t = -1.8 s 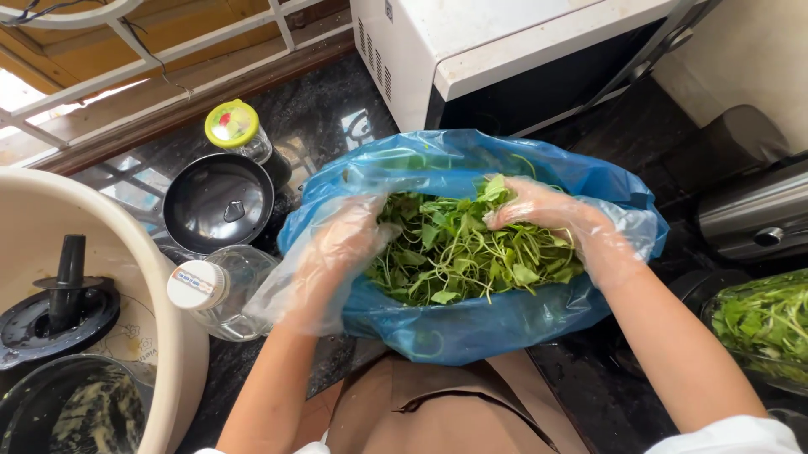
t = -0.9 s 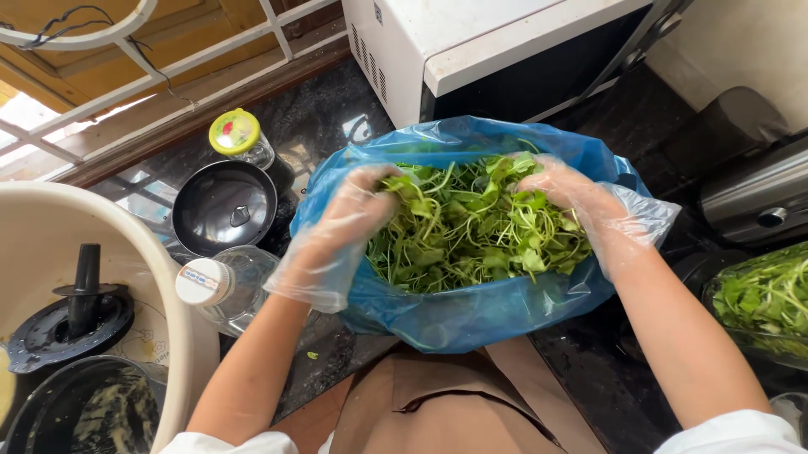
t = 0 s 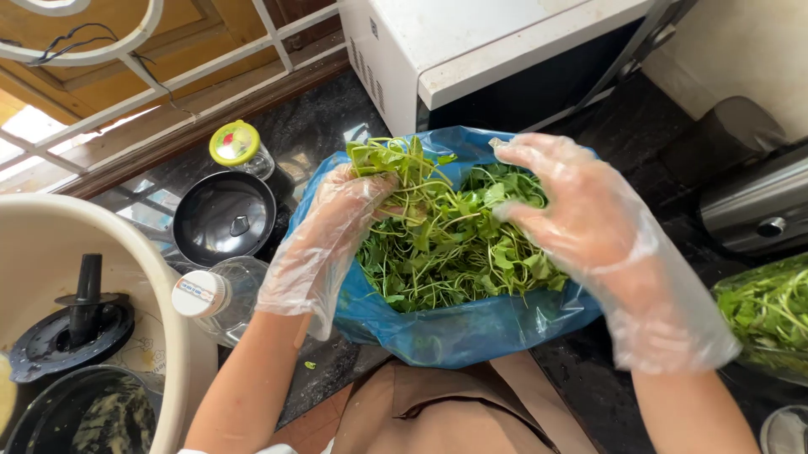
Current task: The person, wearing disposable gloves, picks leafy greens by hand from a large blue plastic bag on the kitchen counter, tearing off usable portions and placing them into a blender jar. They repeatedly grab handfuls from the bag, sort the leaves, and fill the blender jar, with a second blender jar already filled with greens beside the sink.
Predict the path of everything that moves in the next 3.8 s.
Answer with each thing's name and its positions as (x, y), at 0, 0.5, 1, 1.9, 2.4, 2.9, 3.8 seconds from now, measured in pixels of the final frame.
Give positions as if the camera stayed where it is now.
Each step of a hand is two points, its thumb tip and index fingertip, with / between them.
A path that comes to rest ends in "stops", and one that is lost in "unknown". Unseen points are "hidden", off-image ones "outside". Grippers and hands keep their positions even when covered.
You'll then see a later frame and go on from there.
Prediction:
bunch of leafy greens: (400, 177) (401, 187) (402, 178) (398, 170) (395, 150) (393, 137) (412, 120)
thin green stem: hidden hidden hidden (618, 218) outside hidden hidden
right hand: (494, 224)/(501, 151) (445, 212)/(441, 200) (434, 240)/(432, 204) (651, 227)/(641, 219) outside outside (503, 245)/(543, 141)

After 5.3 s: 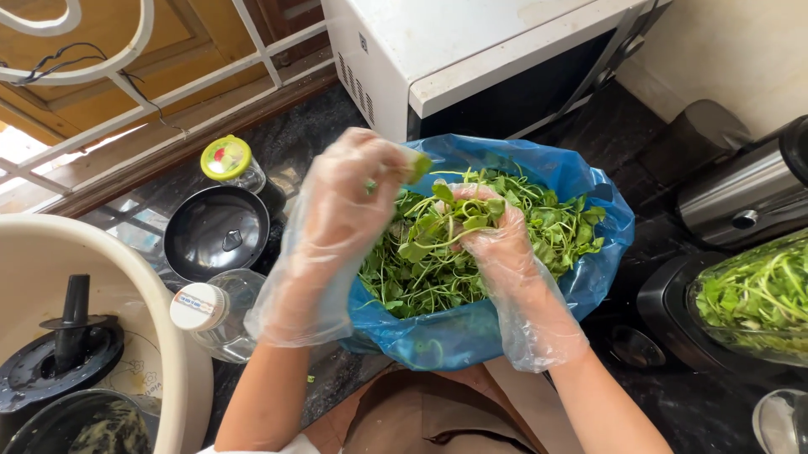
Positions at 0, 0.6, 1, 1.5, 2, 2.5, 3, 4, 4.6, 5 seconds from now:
bunch of leafy greens: (448, 221) outside outside outside outside outside outside hidden hidden hidden
small yellowish-green leaf: (419, 165) (383, 171) (409, 188) (404, 216) (419, 221) (418, 221) (429, 212) outside hidden hidden
left hand: (399, 168)/(407, 169) (372, 175)/(369, 169) (395, 193)/(392, 190) (392, 220)/(386, 218) (403, 226)/(399, 221) (403, 227)/(403, 217) (416, 220)/(415, 210) outside outside outside
right hand: (451, 226)/(453, 197) outside outside outside outside outside outside outside outside outside

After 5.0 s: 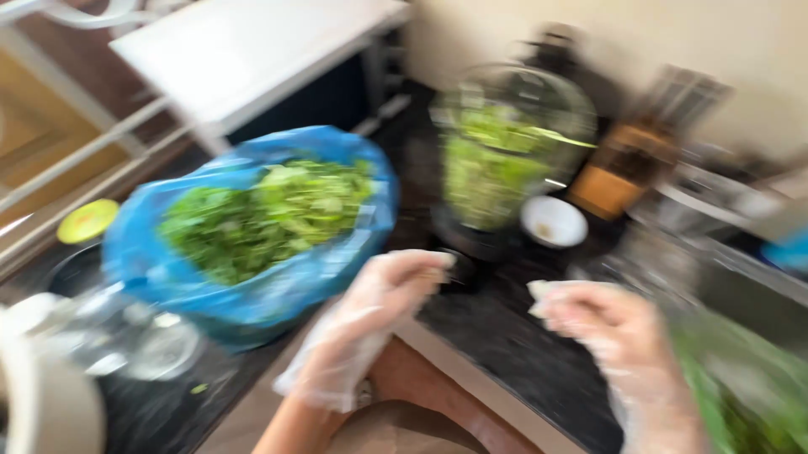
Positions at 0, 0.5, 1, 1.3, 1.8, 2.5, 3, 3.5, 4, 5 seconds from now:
bunch of leafy greens: hidden hidden (207, 200) (220, 181) (227, 160) (255, 155) (223, 85) (223, 90) (225, 97) (209, 114)
left hand: (437, 283)/(448, 268) (151, 268)/(153, 251) (117, 214)/(103, 188) (168, 186)/(155, 156) (150, 201)/(147, 182) (171, 219)/(163, 200) (143, 191)/(139, 188) (218, 296)/(224, 262) (170, 211)/(169, 191) (188, 233)/(185, 229)
right hand: (563, 308)/(551, 295) (187, 201)/(184, 197) (206, 199)/(194, 194) (214, 172)/(215, 161) (222, 139)/(226, 131) (254, 137)/(252, 119) (226, 57)/(220, 59) (226, 58)/(216, 64) (228, 71)/(219, 73) (211, 87)/(205, 90)

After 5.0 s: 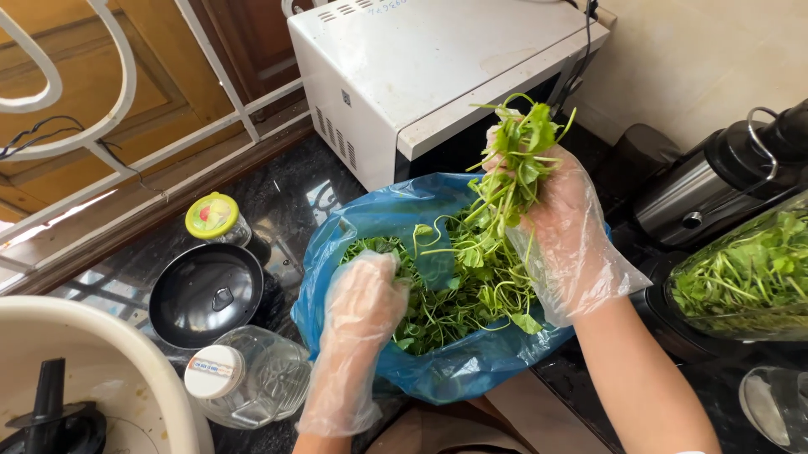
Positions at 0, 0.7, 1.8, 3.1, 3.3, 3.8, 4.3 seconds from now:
bunch of leafy greens: (516, 161) outside outside outside outside hidden hidden
left hand: (401, 277)/(393, 270) (642, 194)/(642, 157) outside (424, 288)/(413, 274) (466, 280)/(461, 261) (351, 252)/(355, 240) (451, 289)/(431, 259)
right hand: (530, 129)/(512, 128) outside outside unknown

